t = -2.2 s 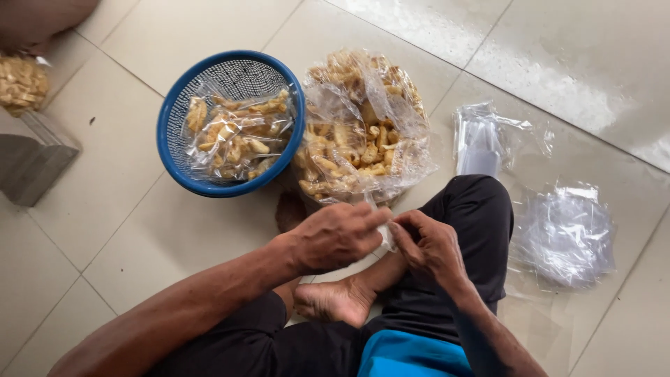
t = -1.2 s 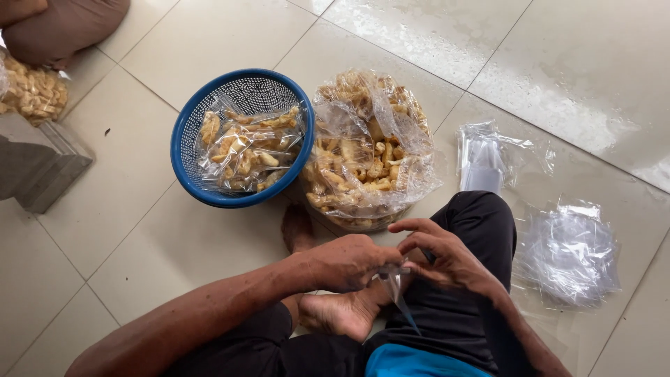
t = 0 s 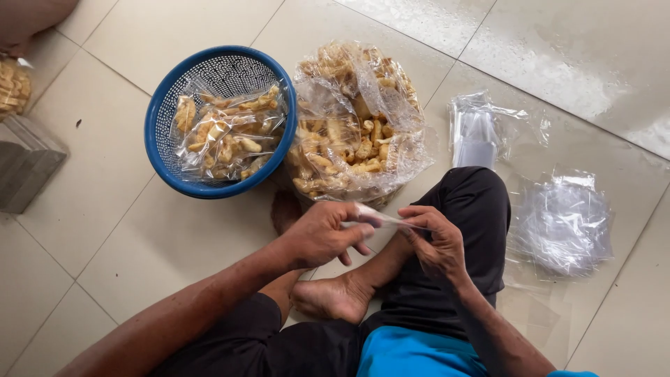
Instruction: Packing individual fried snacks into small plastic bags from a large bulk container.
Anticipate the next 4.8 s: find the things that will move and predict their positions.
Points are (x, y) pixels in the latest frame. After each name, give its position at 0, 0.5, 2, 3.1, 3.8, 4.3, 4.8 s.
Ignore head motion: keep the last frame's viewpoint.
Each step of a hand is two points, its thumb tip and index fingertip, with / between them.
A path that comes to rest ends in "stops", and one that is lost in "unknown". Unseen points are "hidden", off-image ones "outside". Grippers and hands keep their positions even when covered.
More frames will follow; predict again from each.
small clear plastic bag: (379, 218) (376, 214) (353, 208) (359, 194) (364, 208) (369, 220) (370, 226)
golden fried snack piece: hidden hidden hidden (378, 208) (371, 208) (370, 222) (369, 226)
left hand: (368, 231)/(378, 223) (368, 223)/(357, 238) (362, 234)/(374, 210) (350, 209)/(349, 213) (358, 218)/(357, 220) (360, 232)/(366, 231) (361, 235)/(378, 238)
right hand: (396, 230)/(400, 226) (422, 225)/(412, 186) (360, 137)/(360, 125) (401, 192)/(399, 191) (371, 219)/(377, 201) (381, 232)/(385, 221) (381, 238)/(381, 229)

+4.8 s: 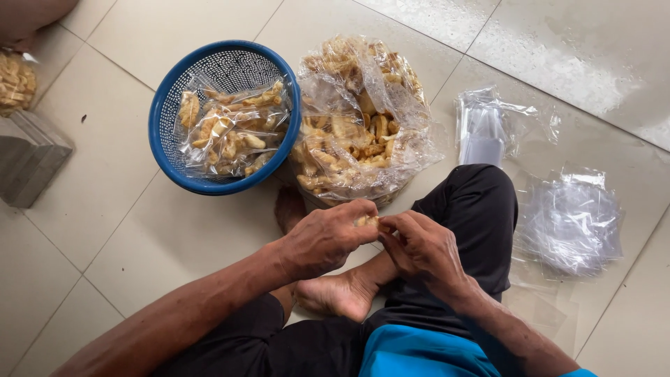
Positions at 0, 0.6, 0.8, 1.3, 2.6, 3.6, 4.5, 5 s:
small clear plastic bag: (370, 221) (368, 243) (373, 247) (377, 264) (367, 264) (349, 200) (339, 255) (344, 252)
golden fried snack piece: (368, 221) (366, 242) (373, 242) (374, 249) (367, 258) (351, 204) (343, 249) (344, 251)
golden fried snack piece: hidden hidden hidden hidden hidden (379, 124) (394, 232) (415, 210)
left hand: (360, 230)/(377, 233) (369, 231)/(372, 234) (369, 233)/(370, 234) (368, 231)/(372, 233) (357, 248)/(349, 241) (342, 211)/(342, 216) (342, 223)/(339, 217) (342, 297)/(344, 294)
right hand: (381, 233)/(381, 224) (377, 246)/(368, 225) (377, 254)/(382, 223) (388, 235)/(386, 231) (365, 253)/(378, 246) (378, 133)/(377, 114) (409, 229)/(391, 219) (421, 192)/(411, 202)

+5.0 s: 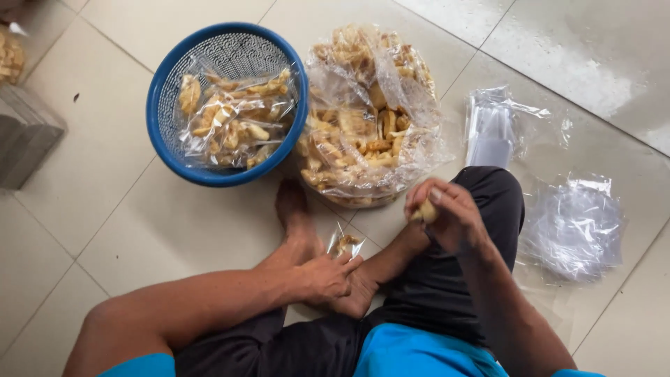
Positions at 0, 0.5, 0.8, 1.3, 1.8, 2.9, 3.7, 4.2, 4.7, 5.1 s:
small clear plastic bag: (344, 245) (340, 240) (341, 241) (341, 232) hidden (372, 197) (340, 182) (322, 174) (209, 61) (266, 54)
golden fried snack piece: (344, 244) (341, 242) (340, 243) hidden hidden hidden hidden (321, 173) (205, 63) (263, 55)
golden fried snack piece: hidden hidden hidden hidden (418, 147) (386, 207) (347, 182) (325, 167) (205, 57) (267, 52)
left hand: (341, 290)/(342, 287) (330, 283)/(334, 278) (326, 281)/(327, 280) (344, 263)/(344, 254) (351, 239)/(348, 241) (374, 200)/(371, 205) (369, 216)/(388, 209) (299, 162)/(313, 152) (176, 31)/(189, 41) (232, 84)/(243, 63)
right hand: (432, 194)/(420, 202) (388, 114)/(390, 125) (370, 131)/(370, 81) (383, 132)/(384, 120) (420, 156)/(419, 143) (395, 222)/(399, 217) (378, 226)/(380, 219) (390, 211)/(394, 184) (409, 215)/(409, 198) (411, 204)/(411, 191)

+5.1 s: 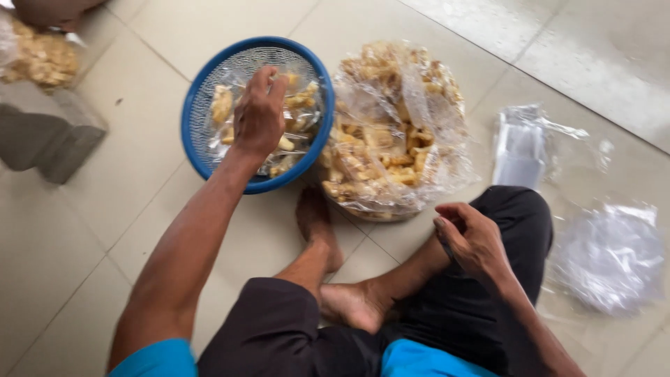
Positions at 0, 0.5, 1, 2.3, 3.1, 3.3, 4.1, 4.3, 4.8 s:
small clear plastic bag: hidden hidden hidden hidden hidden hidden (651, 248) (593, 273) (463, 266)
small clear plastic bag: hidden hidden hidden hidden hidden hidden (651, 248) (603, 279) (469, 261)
left hand: (271, 97)/(284, 77) (416, 245)/(431, 237) (414, 283)/(421, 280) (414, 283)/(423, 275) (407, 276)/(417, 270) (401, 274)/(412, 267) (398, 262)/(409, 252) (447, 262)/(449, 253) (433, 240)/(445, 216)
right hand: (440, 225)/(441, 211) (531, 180)/(532, 176) (626, 274)/(648, 274) (666, 268)/(669, 275) (656, 269)/(652, 273) (660, 260)/(669, 261) (667, 266)/(667, 267) (638, 289)/(626, 290) (467, 267)/(460, 240)

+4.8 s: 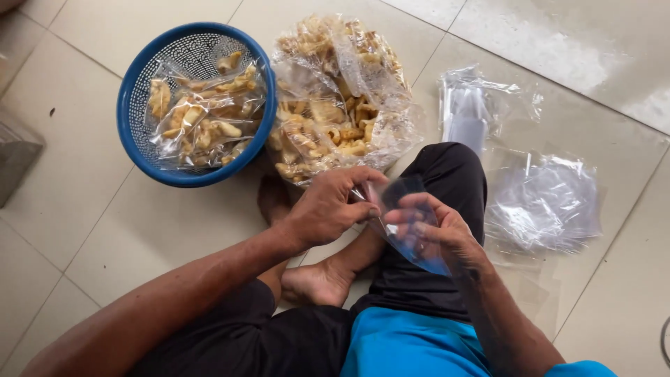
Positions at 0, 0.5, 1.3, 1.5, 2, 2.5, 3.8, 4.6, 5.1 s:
small clear plastic bag: (410, 228) (392, 223) (387, 242) (396, 222) (377, 192) (375, 192) (381, 216) (382, 238) (384, 245)
small clear plastic bag: (416, 222) (452, 193) hidden hidden hidden hidden hidden hidden hidden
left hand: (378, 206)/(387, 182) (365, 200)/(371, 183) (386, 212)/(374, 211) (389, 195)/(364, 188) (383, 208)/(379, 200) (379, 203)/(381, 203) (378, 204)/(372, 186) (366, 230)/(384, 201) (365, 234)/(386, 204)
right hand: (416, 229)/(409, 204) (481, 190)/(488, 183) (400, 222)/(405, 186) (409, 187)/(407, 185) (379, 223)/(387, 201) (389, 218)/(390, 203) (386, 211)/(379, 216) (400, 231)/(387, 233) (402, 236)/(388, 242)

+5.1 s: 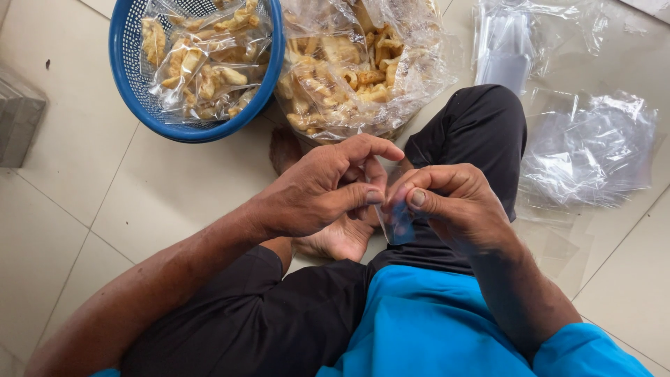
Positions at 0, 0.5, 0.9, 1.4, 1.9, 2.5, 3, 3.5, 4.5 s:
small clear plastic bag: (394, 207) (394, 208) (388, 215) (381, 191) (402, 176) (404, 173) (402, 176) (398, 185) (368, 263)
left hand: (373, 195)/(397, 158) (375, 186)/(381, 184) (378, 193)/(378, 193) (379, 171)/(375, 136) (395, 191)/(391, 174) (396, 199)/(394, 179) (391, 191)/(389, 182) (368, 170)/(375, 166) (365, 203)/(382, 218)
right hand: (416, 197)/(398, 204) (410, 196)/(402, 201) (411, 198)/(401, 194) (411, 181)/(405, 186) (408, 174)/(407, 178) (407, 176)/(405, 176) (399, 179)/(401, 181) (407, 176)/(419, 164) (398, 238)/(393, 243)

